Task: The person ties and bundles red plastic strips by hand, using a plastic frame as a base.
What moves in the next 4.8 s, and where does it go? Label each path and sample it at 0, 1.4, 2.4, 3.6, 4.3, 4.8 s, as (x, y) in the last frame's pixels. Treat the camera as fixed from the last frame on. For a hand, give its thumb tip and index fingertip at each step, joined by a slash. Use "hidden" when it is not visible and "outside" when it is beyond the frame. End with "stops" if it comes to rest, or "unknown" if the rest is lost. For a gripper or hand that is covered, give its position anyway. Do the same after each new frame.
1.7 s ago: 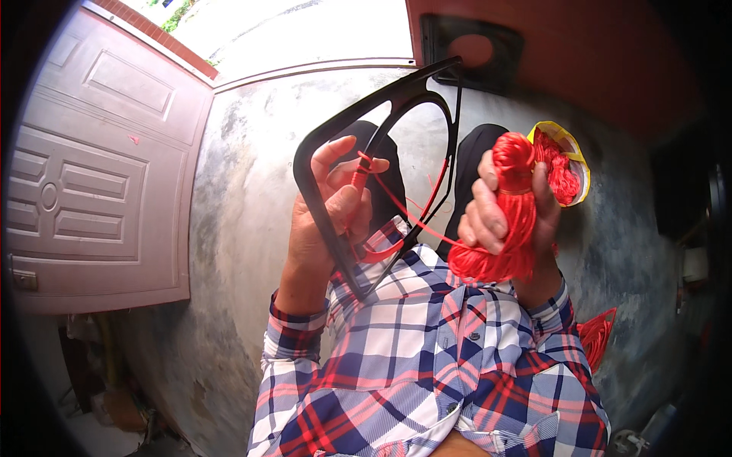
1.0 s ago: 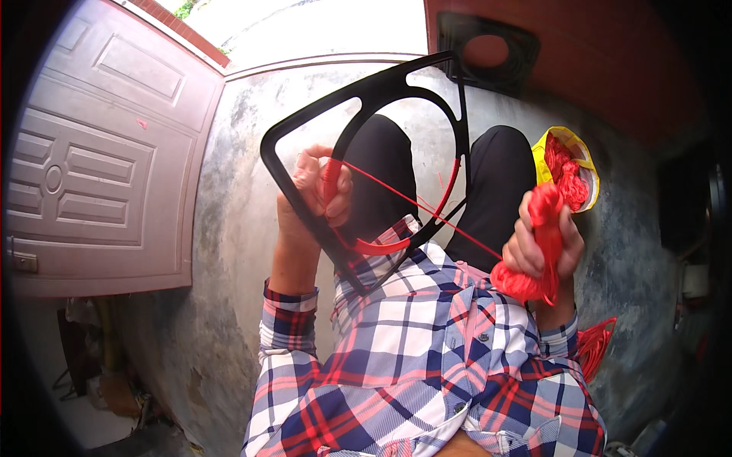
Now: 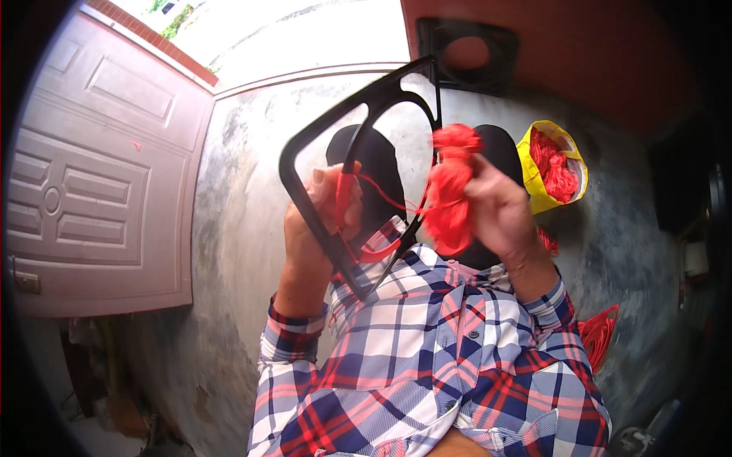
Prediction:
black plastic frame: (368, 171) (347, 175) (469, 197) (407, 147) (398, 165) (361, 167)
knotted bundle of red plastic strips: (451, 189) (549, 219) (433, 221) (401, 180) (475, 176) (491, 163)
left hand: (312, 170)/(354, 167) (305, 180)/(306, 153) (351, 179)/(412, 163) (382, 161)/(402, 148) (357, 179)/(375, 164) (327, 173)/(332, 156)
right hand: (480, 166)/(450, 155) (586, 162)/(553, 183) (444, 163)/(396, 169) (404, 154)/(406, 129) (510, 154)/(478, 146) (519, 130)/(486, 119)

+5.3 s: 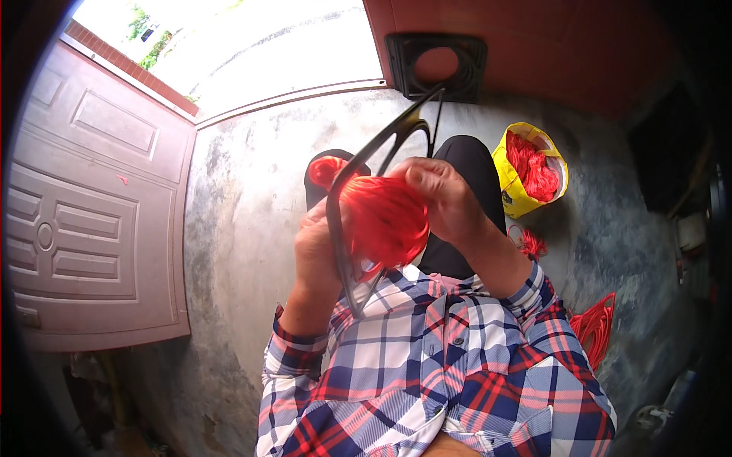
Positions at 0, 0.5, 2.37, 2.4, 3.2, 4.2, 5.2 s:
black plastic frame: (375, 183) (390, 193) (348, 196) (348, 197) (367, 177) (312, 198) (410, 190)
knotted bundle of red plastic strips: (375, 213) (396, 186) (479, 215) (473, 217) (356, 208) (527, 241) (380, 222)
left hand: (341, 211)/(363, 183) (322, 209)/(365, 203) (321, 212)/(328, 193) (320, 212)/(326, 193) (334, 195)/(354, 177) (275, 216)/(278, 190) (333, 221)/(366, 208)
right hand: (411, 173)/(385, 181) (437, 175)/(412, 166) (503, 155)/(464, 182) (507, 156)/(461, 184) (352, 196)/(359, 176) (586, 214)/(548, 216) (377, 181)/(341, 175)

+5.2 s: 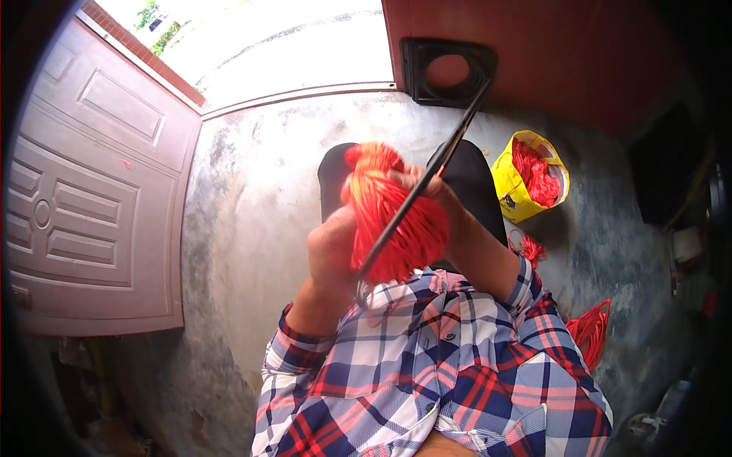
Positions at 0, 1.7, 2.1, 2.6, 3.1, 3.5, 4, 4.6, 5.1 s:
black plastic frame: (421, 186) (422, 192) (343, 185) (379, 174) (441, 199) (362, 184) (350, 184) (407, 178) (371, 180)
knotted bundle of red plastic strips: (389, 215) (389, 193) (517, 217) (391, 232) (407, 211) (496, 192) (478, 187) (387, 212) (458, 198)
left hand: (343, 210)/(377, 200) (345, 202)/(385, 194) (318, 202)/(321, 178) (321, 203)/(358, 178) (348, 197)/(400, 185) (326, 201)/(337, 182) (310, 199)/(315, 176) (357, 205)/(387, 179) (338, 204)/(349, 177)
right hand: (389, 175)/(353, 168) (423, 158)/(395, 158) (560, 193)/(520, 183) (401, 216)/(393, 171) (426, 160)/(388, 157) (532, 147)/(502, 153) (494, 148)/(467, 154) (417, 166)/(391, 165) (470, 183)/(440, 158)

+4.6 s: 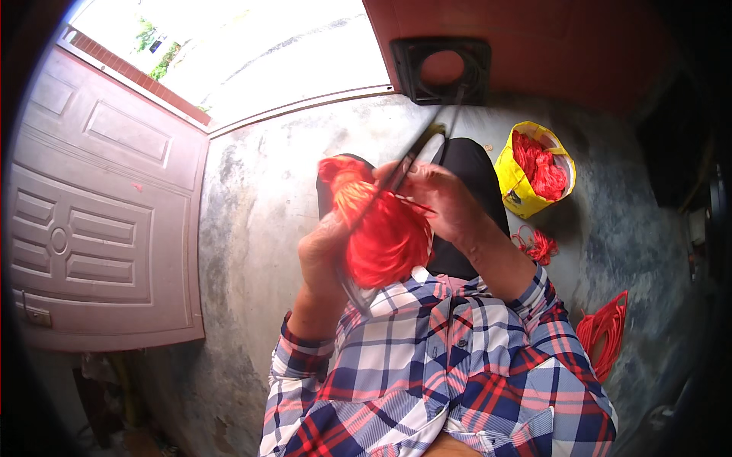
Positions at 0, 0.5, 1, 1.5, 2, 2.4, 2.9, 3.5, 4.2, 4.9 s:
black plastic frame: (391, 189) (358, 193) (346, 195) (413, 207) (392, 197) (353, 193) (344, 197) (355, 194) (427, 204) (319, 201)
knotted bundle of red plastic strips: (375, 224) (449, 201) (407, 199) (391, 247) (411, 182) (402, 205) (426, 224) (376, 236) (386, 214) (538, 196)
left hand: (344, 221)/(373, 192) (328, 221)/(338, 193) (308, 212)/(329, 184) (354, 226)/(388, 194) (301, 215)/(369, 197) (337, 205)/(339, 174) (312, 215)/(313, 181) (282, 224)/(335, 185) (314, 211)/(376, 190) (282, 214)/(287, 189)
right hand: (403, 174)/(379, 175) (460, 184)/(427, 162) (426, 193)/(399, 170) (412, 179)/(367, 187) (440, 144)/(408, 140) (450, 145)/(390, 149) (454, 169)/(403, 196) (368, 236)/(356, 191) (398, 158)/(366, 162) (572, 142)/(549, 159)

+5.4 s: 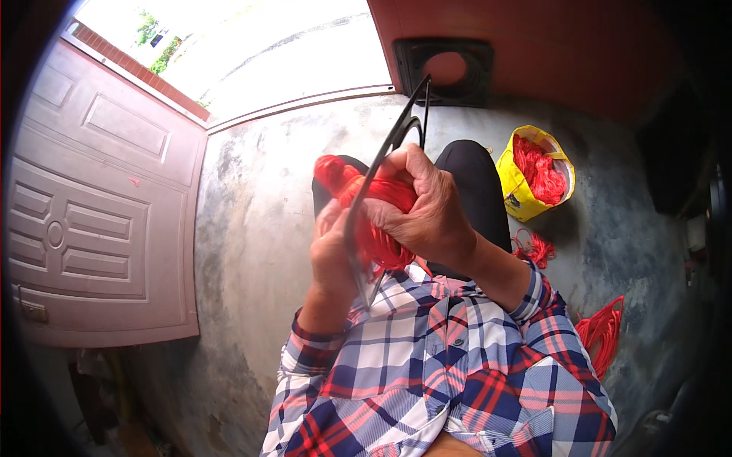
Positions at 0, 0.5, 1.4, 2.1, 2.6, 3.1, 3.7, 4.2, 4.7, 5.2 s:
black plastic frame: (380, 183) (403, 200) (338, 193) (413, 195) (364, 193) (340, 194) (387, 192) (397, 196) (373, 193) (343, 194)
knotted bundle of red plastic strips: (371, 213) (380, 165) (464, 187) (384, 221) (434, 180) (498, 190) (374, 218) (397, 177) (480, 184) (491, 204)
left hand: (318, 208)/(358, 183) (302, 207)/(379, 202) (290, 202)/(314, 180) (334, 213)/(375, 186) (280, 202)/(345, 186) (303, 206)/(311, 185) (349, 201)/(377, 175) (327, 194)/(382, 194) (335, 212)/(349, 182) (300, 202)/(307, 171)
right hand: (369, 207)/(374, 177) (421, 159)/(398, 150) (485, 173)/(464, 152) (427, 179)/(376, 183) (459, 167)/(439, 154) (519, 150)/(497, 156) (420, 168)/(402, 172) (438, 167)/(413, 155) (508, 151)/(478, 139) (508, 165)/(477, 174)

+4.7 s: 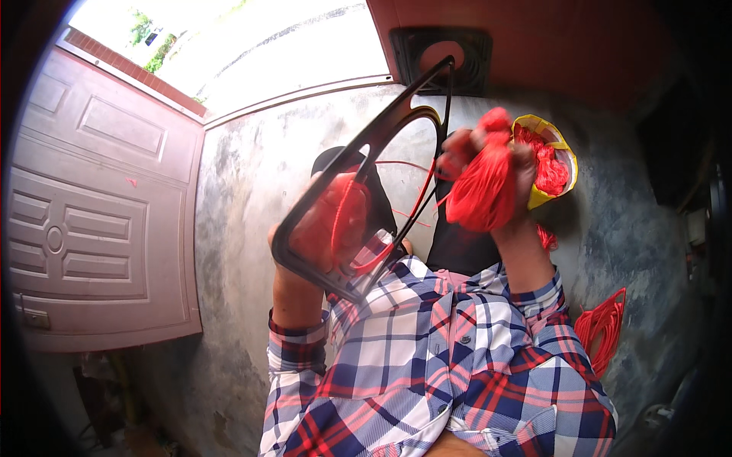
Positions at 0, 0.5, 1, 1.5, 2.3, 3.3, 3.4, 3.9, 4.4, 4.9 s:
black plastic frame: (371, 185) (340, 186) (342, 182) (399, 187) (345, 185) (441, 204) (447, 198) (390, 180) (352, 181) (345, 185)
knotted bundle of red plastic strips: (485, 174) (496, 195) (431, 184) (381, 226) (489, 206) (408, 233) (418, 224) (414, 178) (481, 160) (505, 158)
left hand: (330, 206)/(345, 174) (294, 196)/(301, 163) (288, 192)/(322, 168) (337, 198)/(374, 171) (303, 198)/(313, 169) (369, 214)/(409, 186) (374, 206)/(412, 180) (281, 205)/(365, 183) (324, 203)/(329, 161) (302, 198)/(312, 168)
right hand: (513, 139)/(482, 126) (514, 154)/(481, 164) (447, 172)/(417, 157) (430, 157)/(402, 163) (545, 167)/(483, 178) (443, 163)/(382, 163) (414, 181)/(378, 167) (436, 129)/(412, 136) (497, 100)/(470, 114) (523, 122)/(508, 125)

